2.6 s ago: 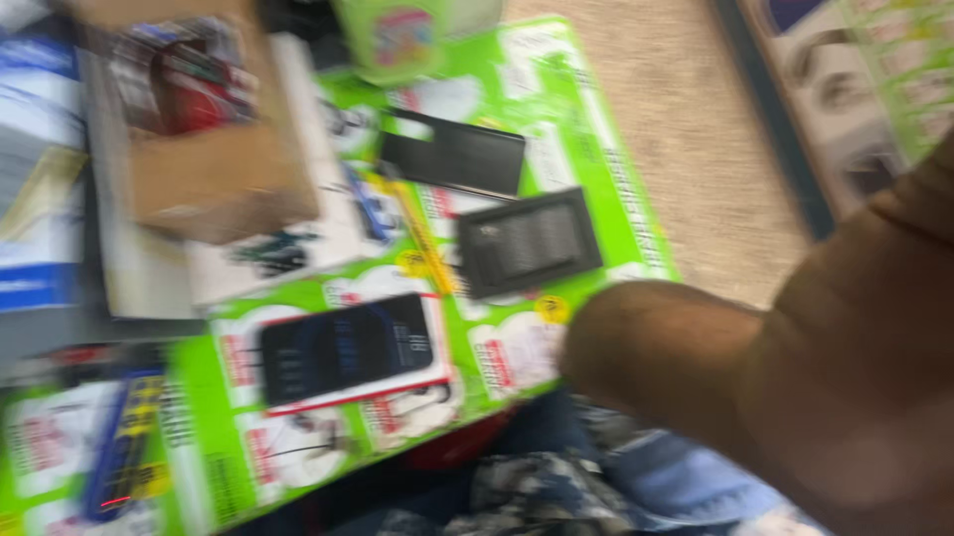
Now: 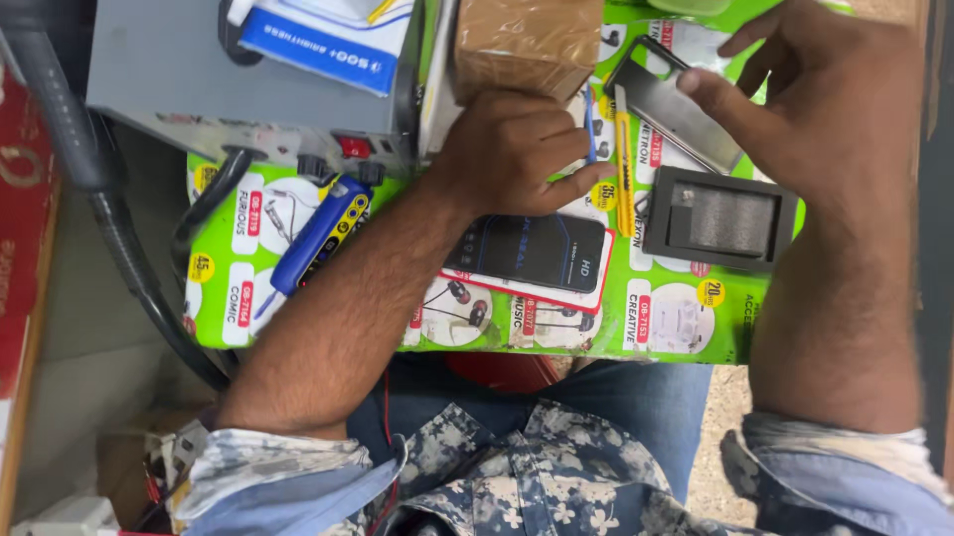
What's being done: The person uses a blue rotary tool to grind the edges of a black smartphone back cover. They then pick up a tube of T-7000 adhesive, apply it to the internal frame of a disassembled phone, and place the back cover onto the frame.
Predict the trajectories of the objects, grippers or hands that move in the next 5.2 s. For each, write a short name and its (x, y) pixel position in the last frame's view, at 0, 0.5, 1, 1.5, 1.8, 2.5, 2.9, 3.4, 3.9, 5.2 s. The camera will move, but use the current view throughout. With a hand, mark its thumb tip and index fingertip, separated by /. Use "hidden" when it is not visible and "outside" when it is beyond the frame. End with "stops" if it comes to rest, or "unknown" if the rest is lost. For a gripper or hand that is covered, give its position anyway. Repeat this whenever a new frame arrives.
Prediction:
black smartphone back cover: hidden (675, 90) (746, 67) (588, 113) (608, 108) (542, 97) (620, 56) (480, 45) (426, 41) (418, 55)
blue rotary tool with red cable: (320, 235) (320, 235) (320, 235) (320, 235) (320, 235) (513, 252) (698, 133) (697, 126) (569, 169) (570, 164)
left hand: (603, 169)/(567, 156) (600, 163)/(558, 157) (598, 176)/(571, 148) (555, 145)/(532, 160) (444, 250)/(420, 244) (524, 317)/(482, 245) (622, 173)/(561, 88) (485, 100)/(472, 67) (452, 97)/(411, 57) (508, 112)/(504, 94)

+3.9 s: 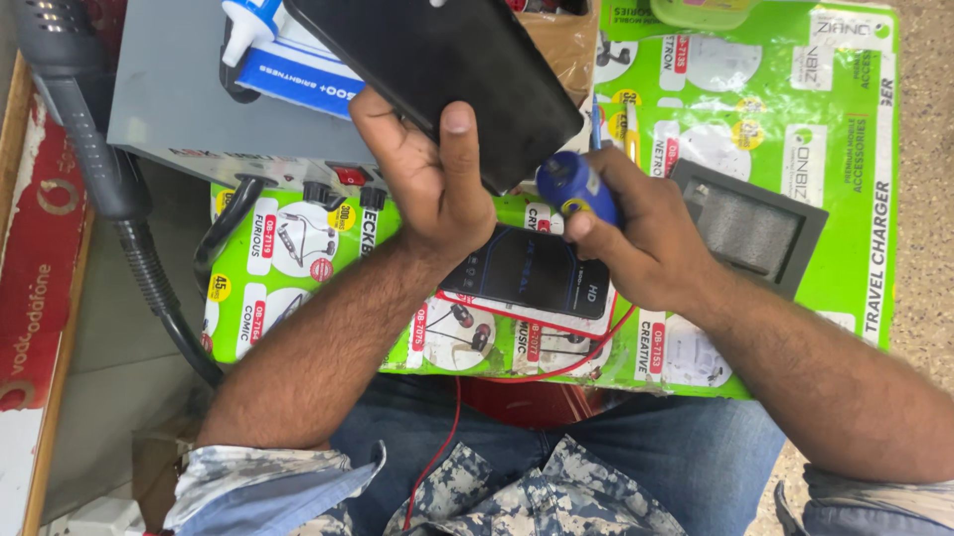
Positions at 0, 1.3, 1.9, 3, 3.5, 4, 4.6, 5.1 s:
left hand: (464, 120)/(425, 81) (517, 136)/(515, 118) (516, 136)/(514, 121) (516, 136)/(516, 124) (516, 136)/(517, 130) (516, 136)/(518, 122) (516, 134)/(515, 125) (521, 130)/(524, 122)
right hand: (577, 215)/(573, 188) (569, 215)/(585, 167) (570, 211)/(588, 165) (573, 213)/(590, 159) (572, 213)/(590, 163) (571, 212)/(589, 163) (568, 215)/(585, 166) (559, 226)/(579, 174)

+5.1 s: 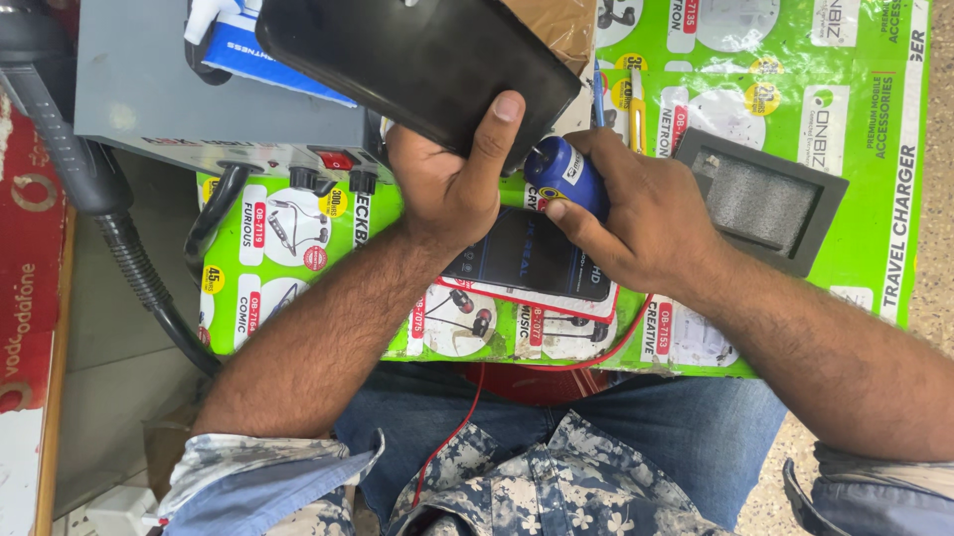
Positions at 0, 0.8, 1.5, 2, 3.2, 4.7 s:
blue rotary tool with red cable: (568, 177) (568, 174) (557, 188) (561, 183) (592, 143) (584, 160)
left hand: (508, 104)/(511, 95) (513, 102)/(516, 96) (513, 102)/(516, 98) (511, 101)/(514, 100) (503, 111)/(505, 99) (485, 122)/(474, 99)
right hand: (554, 206)/(574, 149) (551, 209)/(570, 148) (544, 220)/(563, 156) (547, 214)/(567, 155) (572, 177)/(600, 120) (566, 189)/(595, 128)

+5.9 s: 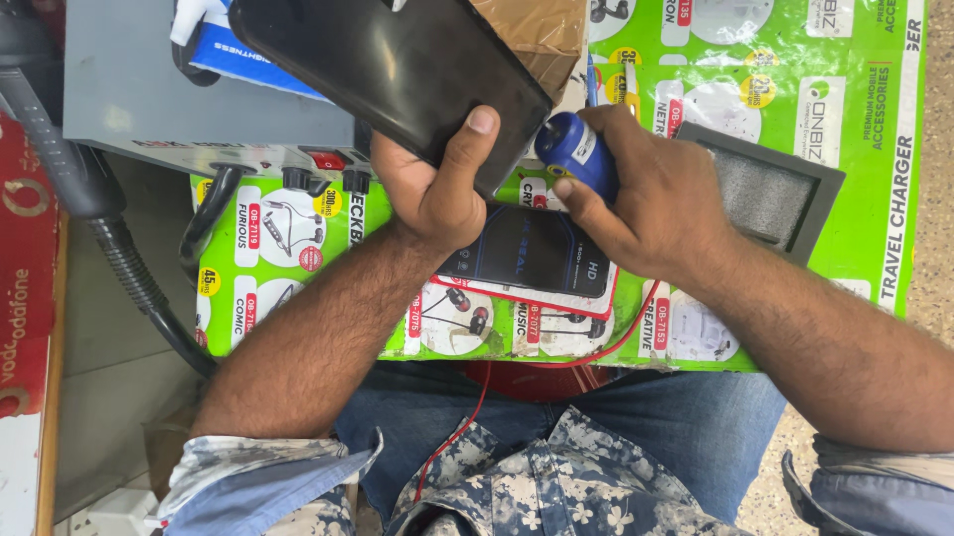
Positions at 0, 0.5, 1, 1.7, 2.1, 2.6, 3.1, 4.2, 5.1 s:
black smartphone back cover: (391, 65) (394, 66) (394, 64) (393, 66) (393, 67) (392, 68) (391, 71) (551, 98) (642, 83)
blue rotary tool with red cable: (577, 155) (567, 172) (565, 175) (572, 164) (561, 177) (563, 173) (574, 164) (716, 112) (768, 125)
left hand: (480, 121)/(472, 98) (481, 121)/(471, 96) (483, 119)/(473, 96) (483, 120)/(473, 98) (480, 122)/(469, 95) (480, 122)/(467, 98) (479, 124)/(468, 96) (542, 187)/(550, 149) (606, 179)/(605, 143)
right hand: (562, 186)/(590, 125) (555, 197)/(579, 135) (554, 201)/(576, 139) (551, 199)/(574, 140) (546, 207)/(571, 147) (551, 204)/(576, 142) (559, 192)/(582, 133) (635, 152)/(680, 89) (690, 158)/(738, 104)

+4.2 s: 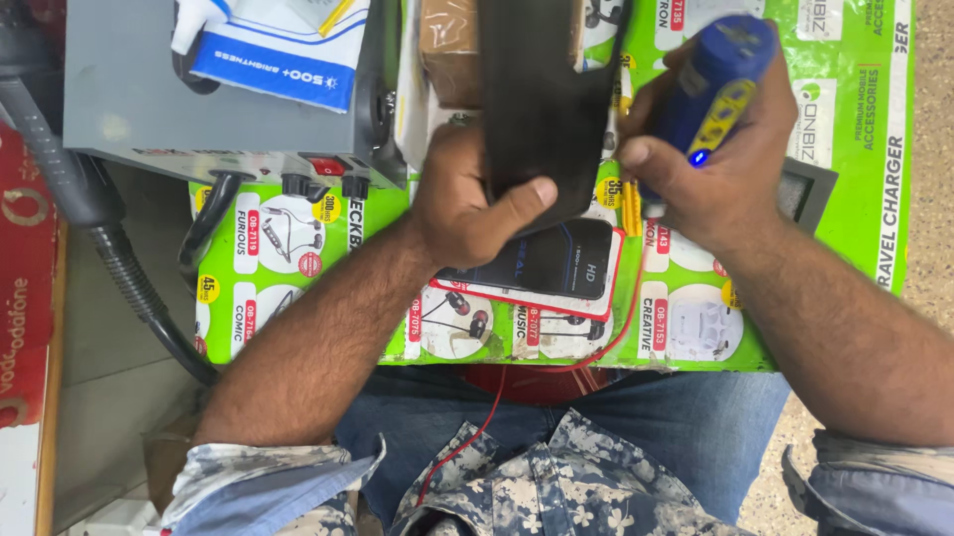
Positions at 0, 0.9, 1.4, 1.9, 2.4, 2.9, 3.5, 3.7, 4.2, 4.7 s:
black smartphone back cover: (544, 92) (636, 75) outside (580, 7) (582, 19) (587, 28) stops
blue rotary tool with red cable: (710, 101) (763, 113) (609, 177) (599, 182) (604, 169) (622, 151) (634, 136) (635, 135) (645, 125) (646, 123)
left hand: (537, 181)/(545, 144) (602, 172)/(600, 137) (573, 118)/(561, 57) (564, 124)/(557, 86) (559, 130)/(557, 97) (556, 139)/(556, 103) (551, 140)/(557, 97) (553, 140)/(559, 99) (548, 144)/(554, 106) (544, 143)/(552, 97)
right hand: (629, 144)/(674, 80) (684, 149)/(732, 93) (608, 215)/(605, 144) (596, 218)/(598, 154) (601, 204)/(608, 139) (614, 189)/(627, 114) (623, 171)/(645, 95) (626, 169)/(648, 93) (632, 161)/(660, 82) (634, 157)/(662, 81)

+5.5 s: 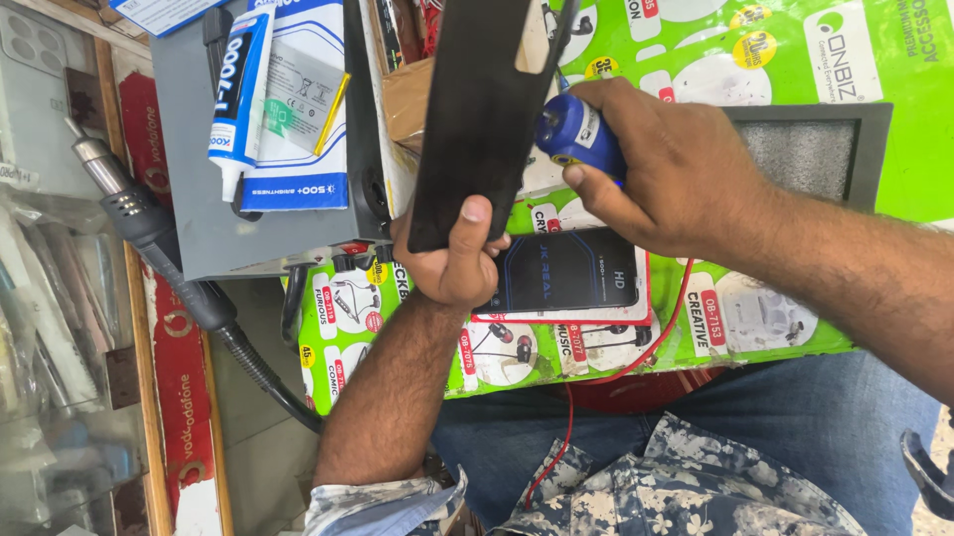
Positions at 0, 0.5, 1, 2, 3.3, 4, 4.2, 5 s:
black smartphone back cover: (484, 98) (491, 103) (492, 101) (484, 97) (486, 98) (523, 154) (509, 151) (445, 214)
blue rotary tool with red cable: (580, 138) (597, 104) (599, 96) (567, 156) (685, 58) (689, 88) (690, 86) (553, 187)
left hand: (471, 200)/(479, 157) (472, 203)/(483, 171) (474, 202)/(485, 175) (471, 198)/(479, 167) (469, 200)/(476, 159) (498, 327)/(488, 165) (556, 322)/(543, 191) (488, 202)/(481, 164)
right hand: (577, 172)/(586, 96) (586, 146)/(603, 66) (590, 133)/(610, 53) (566, 193)/(569, 109) (659, 62)/(660, 18) (630, 94)/(666, 22) (623, 103)/(668, 32) (549, 223)/(539, 165)

